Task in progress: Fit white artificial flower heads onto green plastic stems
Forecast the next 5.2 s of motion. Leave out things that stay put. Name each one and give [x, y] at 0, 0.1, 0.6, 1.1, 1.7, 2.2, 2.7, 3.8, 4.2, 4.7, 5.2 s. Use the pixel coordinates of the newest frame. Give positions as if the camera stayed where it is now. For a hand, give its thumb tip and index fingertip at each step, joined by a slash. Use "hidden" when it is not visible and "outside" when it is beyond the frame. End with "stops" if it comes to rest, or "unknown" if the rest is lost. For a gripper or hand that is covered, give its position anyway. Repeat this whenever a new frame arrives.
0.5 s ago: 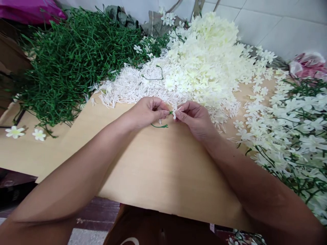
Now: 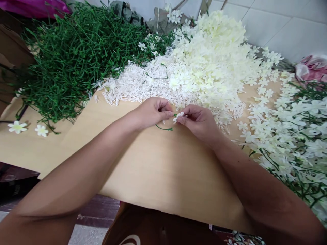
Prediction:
green forked plastic stem: [160, 127] [160, 128] [159, 130] [163, 132] [161, 130] [165, 132] [166, 130] [145, 128] [149, 138] stops
white artificial flower head: [178, 117] [178, 117] [176, 120] [178, 120] [179, 117] [178, 122] [180, 120] [164, 118] [164, 130] stops
left hand: [174, 115]/[172, 116] [174, 116]/[172, 117] [169, 118]/[171, 120] [171, 122]/[173, 122] [179, 118]/[173, 123] [180, 117]/[178, 124] [181, 115]/[175, 122] [160, 115]/[157, 121] [176, 103]/[177, 104] [181, 104]/[180, 104] [189, 97]/[187, 96]
right hand: [173, 119]/[181, 121] [173, 122]/[183, 122] [171, 124]/[182, 124] [172, 125]/[183, 125] [175, 121]/[183, 120] [172, 126]/[184, 125] [174, 122]/[185, 122] [172, 122]/[170, 124] [196, 102]/[200, 101] [191, 106]/[196, 106] [194, 100]/[194, 100]

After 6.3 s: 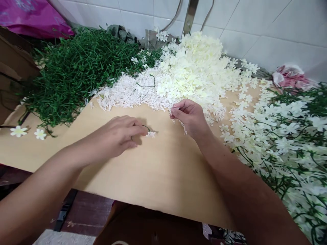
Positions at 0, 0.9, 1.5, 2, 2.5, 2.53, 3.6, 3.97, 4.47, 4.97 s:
green forked plastic stem: [139, 129] [155, 131] [154, 132] [153, 132] [150, 134] [150, 134] [147, 131] [147, 131] [151, 130] [149, 128]
white artificial flower head: [151, 134] [169, 138] [167, 133] [169, 134] [165, 137] [166, 137] [165, 139] [164, 139] [169, 133] [170, 133]
white artificial flower head: [172, 111] [165, 115] [160, 114] [163, 115] [163, 118] [164, 118] [163, 121] [163, 120] [164, 117] [163, 117]
left hand: [141, 138]/[147, 137] [161, 122]/[164, 125] [161, 119]/[160, 125] [160, 122]/[163, 127] [162, 125]/[163, 130] [162, 125]/[163, 130] [169, 119]/[157, 126] [170, 121]/[153, 125] [167, 116]/[160, 122] [166, 115]/[160, 124]
right hand: [168, 111]/[174, 111] [165, 112]/[170, 113] [160, 114]/[164, 115] [161, 114]/[167, 117] [162, 121]/[166, 121] [162, 121]/[166, 122] [160, 123]/[165, 123] [160, 123]/[164, 122] [161, 118]/[166, 117] [158, 120]/[166, 118]

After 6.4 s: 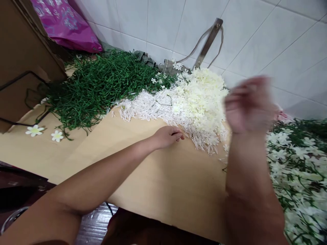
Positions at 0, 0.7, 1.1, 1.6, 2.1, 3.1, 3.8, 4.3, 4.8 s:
green forked plastic stem: [169, 105] [170, 122] [165, 153] [163, 149] stops
white artificial flower head: hidden hidden hidden hidden hidden [171, 107] [179, 113] [181, 113] [189, 113]
left hand: [182, 134]/[183, 140] [171, 112]/[173, 115] [178, 143]/[175, 149] [177, 139]/[175, 144] [178, 140]/[177, 144] [170, 105]/[170, 107] [178, 114]/[179, 114] [184, 115]/[180, 115] [169, 110]/[165, 108]

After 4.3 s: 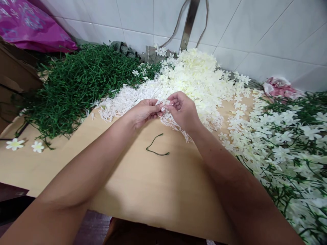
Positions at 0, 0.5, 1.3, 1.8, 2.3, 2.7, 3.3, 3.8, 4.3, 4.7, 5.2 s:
green forked plastic stem: [148, 148] [148, 148] [149, 138] [150, 139] [151, 138] [152, 139] [153, 140] [153, 140] [153, 138] [153, 139] [148, 142]
white artificial flower head: [163, 106] [171, 104] [169, 124] [166, 123] [164, 124] [165, 123] [164, 124] [164, 126] [168, 121] [165, 124] [163, 128]
left hand: [168, 107]/[163, 108] [152, 104]/[148, 103] [164, 126]/[162, 124] [164, 125]/[163, 124] [163, 124]/[161, 126] [164, 124]/[163, 128] [160, 127]/[160, 132] [161, 129]/[162, 133] [164, 124]/[164, 131] [164, 126]/[161, 131] [163, 131]/[162, 135]
right hand: [166, 106]/[167, 103] [169, 103]/[174, 104] [167, 123]/[171, 124] [164, 122]/[170, 124] [163, 124]/[169, 124] [163, 123]/[168, 123] [164, 125]/[168, 126] [165, 127]/[167, 128] [165, 123]/[171, 123] [161, 126]/[169, 125] [158, 129]/[166, 129]

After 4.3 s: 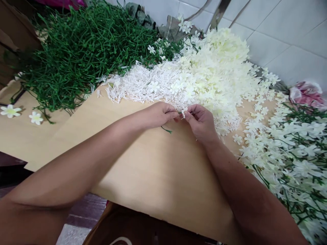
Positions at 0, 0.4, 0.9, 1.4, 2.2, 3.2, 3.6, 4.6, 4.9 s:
green forked plastic stem: [164, 128] [165, 129] [158, 132] [161, 136] stops
white artificial flower head: [183, 112] [180, 115] [177, 119] [187, 138] stops
left hand: [178, 115]/[177, 123] [178, 117]/[175, 122] [176, 122]/[174, 127] [177, 128]/[171, 135] [178, 101]/[172, 107] [173, 87]/[173, 89] [177, 84]/[177, 84] [182, 100]/[181, 101] [187, 110]/[187, 112]
right hand: [180, 113]/[185, 115] [176, 116]/[183, 117] [172, 119]/[180, 121] [176, 105]/[169, 105] [176, 103]/[177, 104] [196, 88]/[194, 88] [187, 92]/[186, 94] [217, 80]/[217, 84] [211, 94]/[210, 98]

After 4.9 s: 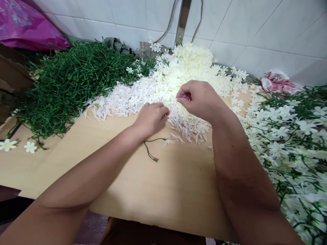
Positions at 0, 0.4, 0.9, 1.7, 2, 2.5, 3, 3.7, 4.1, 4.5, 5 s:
green forked plastic stem: [146, 142] [146, 142] [146, 142] [146, 143] [154, 142] [146, 140] [146, 141] [148, 141] [152, 142] [145, 141] [148, 143]
white artificial flower head: [168, 141] [168, 141] [168, 141] [168, 141] [164, 135] [161, 149] [158, 148] [161, 146] [165, 146] [159, 148] [163, 149]
white artificial flower head: hidden [163, 103] [163, 104] [176, 111] [174, 122] [164, 125] [161, 125] [161, 127] stops
left hand: [167, 116]/[168, 117] [162, 103]/[160, 101] [162, 103]/[161, 101] [148, 148]/[152, 143] [154, 146]/[153, 148] [161, 128]/[157, 125] [161, 127]/[156, 128] [162, 126]/[158, 129] [160, 128]/[156, 129] [161, 125]/[156, 129] [159, 126]/[156, 134]
right hand: [180, 99]/[180, 103] [171, 103]/[169, 105] [169, 102]/[166, 105] [171, 112]/[177, 110] [168, 125]/[174, 119] [164, 125]/[169, 125] [159, 129]/[167, 128] [158, 129]/[164, 129] [155, 132]/[164, 131] [156, 128]/[162, 128] [157, 130]/[164, 129]

